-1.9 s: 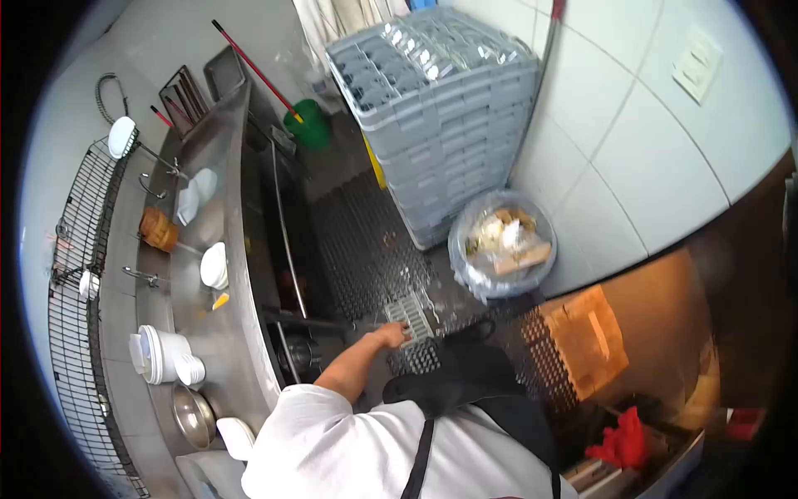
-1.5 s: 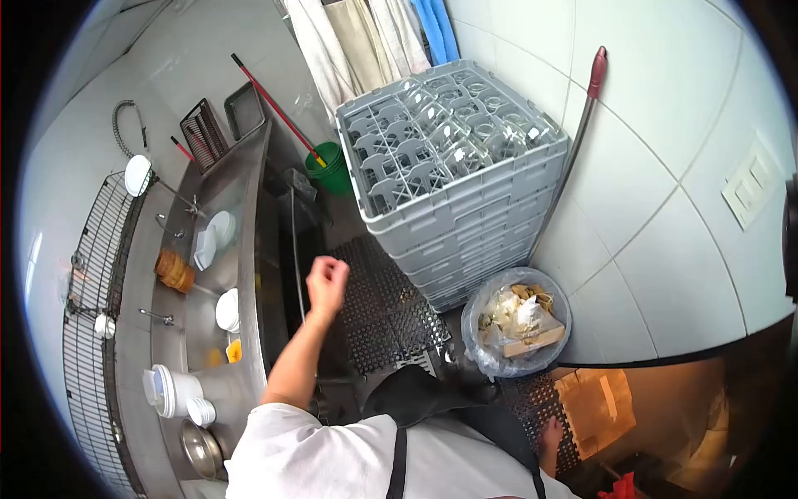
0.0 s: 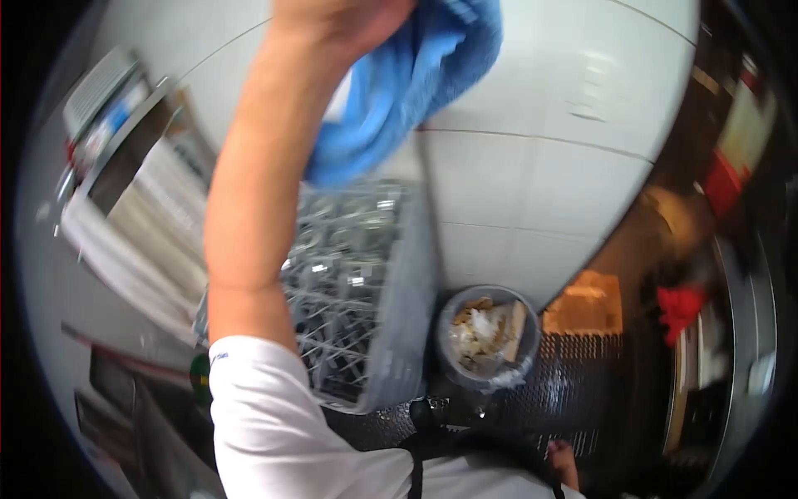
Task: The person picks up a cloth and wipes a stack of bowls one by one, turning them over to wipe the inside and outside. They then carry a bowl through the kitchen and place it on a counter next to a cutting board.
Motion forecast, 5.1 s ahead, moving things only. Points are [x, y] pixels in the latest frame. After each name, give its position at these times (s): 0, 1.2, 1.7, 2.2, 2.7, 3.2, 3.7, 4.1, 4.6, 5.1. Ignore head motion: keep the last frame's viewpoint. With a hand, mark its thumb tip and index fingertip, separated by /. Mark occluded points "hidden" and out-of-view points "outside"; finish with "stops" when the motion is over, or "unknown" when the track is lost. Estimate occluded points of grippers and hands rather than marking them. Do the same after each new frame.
blue cloth: [405, 87] [738, 360] [775, 331] [771, 323] [780, 309] [745, 335] [744, 334] [748, 332] hidden [760, 372]

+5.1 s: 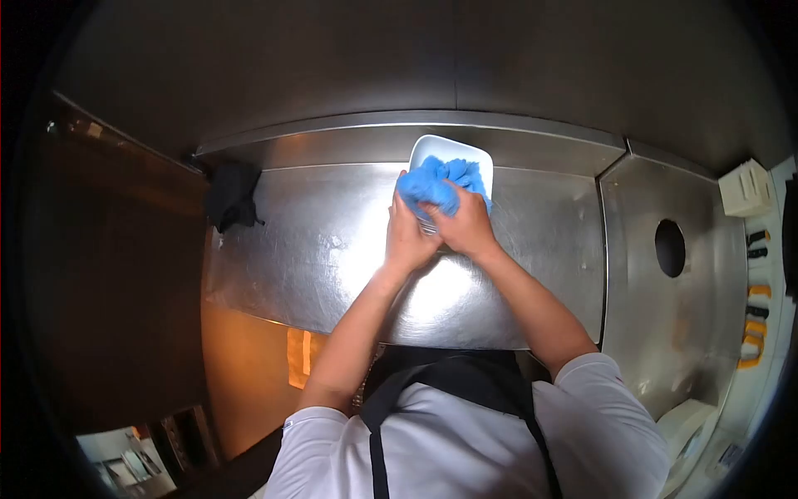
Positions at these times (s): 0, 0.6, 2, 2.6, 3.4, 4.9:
blue cloth: [439, 185] [441, 177] [456, 142] [348, 130] [520, 182] [424, 181]
white square bowl: [451, 168] [451, 168] [380, 139] [335, 240] [308, 190] [281, 217]
left hand: [445, 227]/[412, 176] [451, 231]/[402, 172] [413, 199]/[416, 159] [362, 243]/[370, 218] [329, 222]/[333, 208] [449, 226]/[406, 174]
right hand: [420, 207]/[433, 183] [443, 171]/[459, 165] [422, 193]/[431, 144] [332, 182]/[330, 139] [591, 174]/[559, 154] [402, 214]/[423, 175]

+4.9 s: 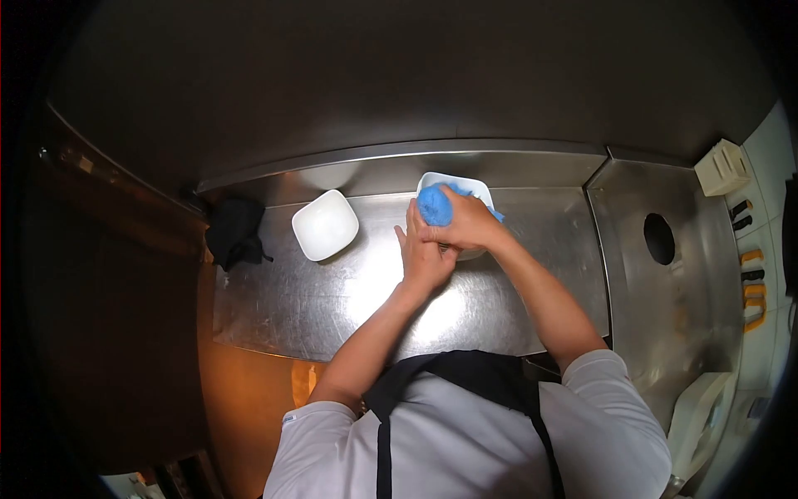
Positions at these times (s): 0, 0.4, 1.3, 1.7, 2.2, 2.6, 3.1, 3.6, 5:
blue cloth: [439, 203] [540, 183] [479, 131] [434, 131] [461, 194] [531, 176] [577, 172] [472, 121] [359, 263]
white square bowl: [459, 197] [461, 204] [418, 156] [412, 185] [313, 213] [323, 222] stops
white square bowl: hidden hidden [464, 228] [464, 228] [464, 228] [464, 228] [465, 202] [472, 184] [320, 306]
left hand: [462, 244]/[420, 199] [476, 244]/[476, 214] [426, 192]/[440, 174] [440, 251]/[441, 235] [329, 248]/[336, 232] [339, 250]/[338, 239] [488, 247]/[481, 230] [464, 233]/[469, 214] [386, 325]/[368, 308]
right hand: [423, 235]/[436, 199] [577, 166]/[549, 154] [456, 158]/[454, 143] [429, 129]/[409, 138] [510, 143]/[468, 144] [582, 152]/[549, 141] [621, 165]/[599, 152] [470, 168]/[467, 139] [355, 303]/[349, 262]

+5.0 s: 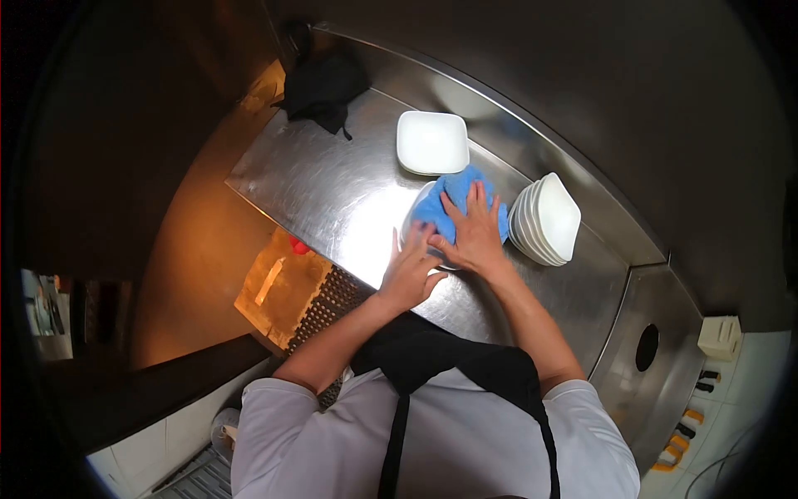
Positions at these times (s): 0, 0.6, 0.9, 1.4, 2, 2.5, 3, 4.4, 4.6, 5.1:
blue cloth: [461, 202] [440, 220] [431, 230] [429, 223] [467, 218] [450, 224] [458, 240] [555, 190] [500, 250] [611, 284]
white square bowl: [430, 222] [433, 219] [442, 220] [455, 215] [456, 224] [474, 231] [478, 231] [514, 213] [496, 163] [435, 140]
left hand: [441, 274]/[439, 248] [429, 263]/[414, 220] [436, 267]/[405, 217] [431, 261]/[421, 223] [438, 264]/[425, 216] [445, 267]/[424, 213] [448, 270]/[428, 215] [503, 278]/[534, 257] [480, 222]/[499, 197] [428, 175]/[434, 168]
right hand: [431, 237]/[451, 195] [403, 273]/[414, 220] [420, 242]/[429, 211] [414, 265]/[423, 206] [444, 248]/[448, 216] [448, 233]/[458, 210] [448, 257]/[452, 230] [549, 188]/[519, 179] [528, 221]/[503, 210] [640, 293]/[630, 265]

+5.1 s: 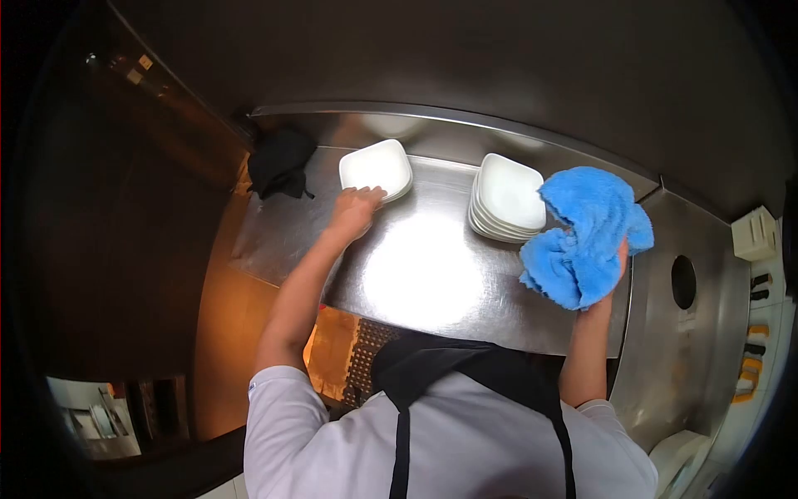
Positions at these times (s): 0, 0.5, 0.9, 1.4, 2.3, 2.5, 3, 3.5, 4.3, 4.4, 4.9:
blue cloth: [583, 235] [614, 189] [614, 213] [573, 137] [427, 245] [425, 247] [414, 274] [414, 254] [418, 269] [417, 274] [438, 243]
white square bowl: [511, 191] [517, 193] [517, 184] [539, 174] [409, 271] [406, 270] [413, 260] [419, 264] [421, 251] [419, 251] [412, 263]
left hand: [378, 204]/[381, 195] [514, 234]/[505, 220] [518, 203]/[515, 205] [530, 243]/[540, 213] [418, 307]/[421, 290] [423, 307]/[391, 271] [425, 305]/[368, 267] [424, 302]/[378, 264] [420, 300]/[379, 264] [424, 300]/[379, 264] [425, 301]/[409, 287]
right hand: [620, 231]/[596, 207] [634, 185]/[625, 175] [635, 208]/[628, 201] [570, 142]/[553, 133] [418, 277]/[422, 234] [403, 289]/[406, 245] [401, 314]/[391, 283] [401, 311]/[387, 257] [399, 311]/[396, 266] [395, 296]/[394, 272] [420, 272]/[417, 253]

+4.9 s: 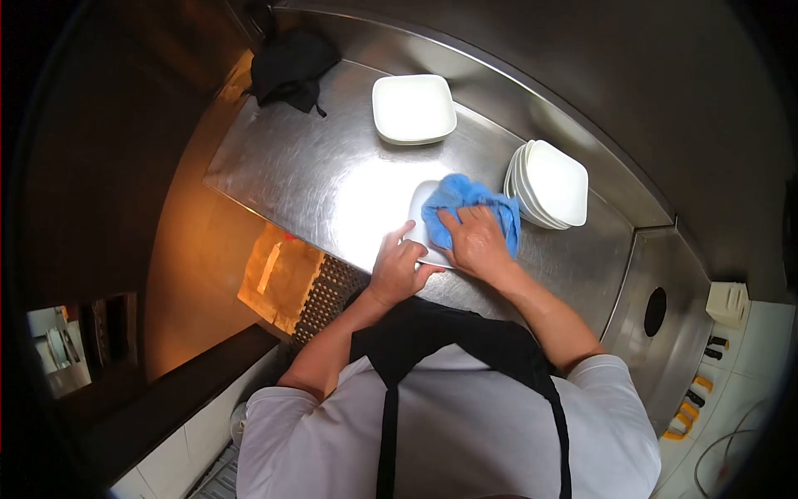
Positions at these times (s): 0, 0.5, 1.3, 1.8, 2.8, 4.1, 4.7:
blue cloth: [471, 210] [446, 227] [530, 179] [525, 226] [567, 170] [548, 186] [661, 259]
white square bowl: [436, 225] [454, 216] [486, 226] [420, 98] [426, 105] stops
white square bowl: [557, 182] [557, 182] [557, 182] [557, 182] [557, 182] [557, 182] [568, 196]
left hand: [438, 269]/[425, 250] [433, 261]/[402, 207] [493, 260]/[498, 235] [412, 149]/[420, 140] [556, 223]/[534, 148] [555, 235]/[536, 154] [553, 227]/[538, 215]
right hand: [443, 236]/[444, 215] [474, 182]/[446, 190] [517, 203]/[528, 166] [579, 208]/[548, 188] [547, 164]/[541, 165] [570, 154]/[542, 163] [696, 291]/[683, 247]

